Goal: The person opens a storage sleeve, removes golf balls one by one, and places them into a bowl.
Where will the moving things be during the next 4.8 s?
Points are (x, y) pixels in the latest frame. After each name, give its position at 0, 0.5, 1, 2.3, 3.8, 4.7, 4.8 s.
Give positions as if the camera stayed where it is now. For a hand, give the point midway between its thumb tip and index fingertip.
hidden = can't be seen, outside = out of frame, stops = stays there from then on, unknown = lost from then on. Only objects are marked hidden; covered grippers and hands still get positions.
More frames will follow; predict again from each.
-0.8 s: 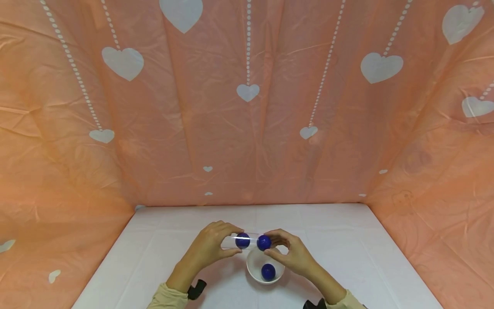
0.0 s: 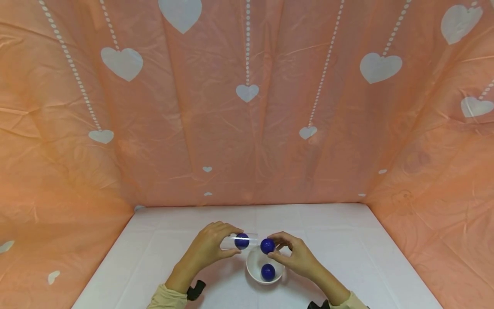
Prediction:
blue golf ball: (267, 245) (267, 249) (266, 252) (262, 260) stops
blue golf ball: (242, 241) (243, 241) (243, 241) (244, 243) (248, 244) (255, 246) (258, 246)

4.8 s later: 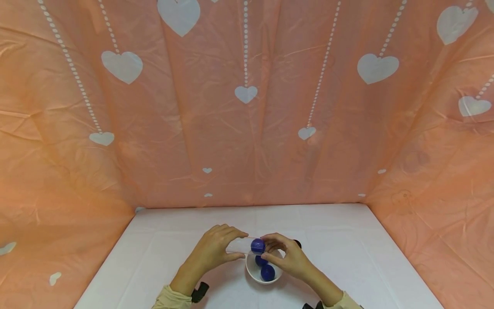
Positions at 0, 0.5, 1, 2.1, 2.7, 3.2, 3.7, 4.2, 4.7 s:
clear plastic tube sleeve: (243, 245) (243, 246) (240, 245) (238, 245) (239, 245) (237, 244) (235, 240) (232, 241) (228, 241)
blue golf ball: (258, 246) (261, 246) (264, 246) (276, 246) (277, 252) (270, 262) stops
left hand: (243, 247) (242, 247) (239, 246) (237, 247) (238, 247) (237, 245) (233, 242) (230, 241) (226, 241)
right hand: (258, 249) (258, 249) (261, 248) (273, 248) (275, 253) (274, 255) (283, 248) (293, 245) (297, 242)

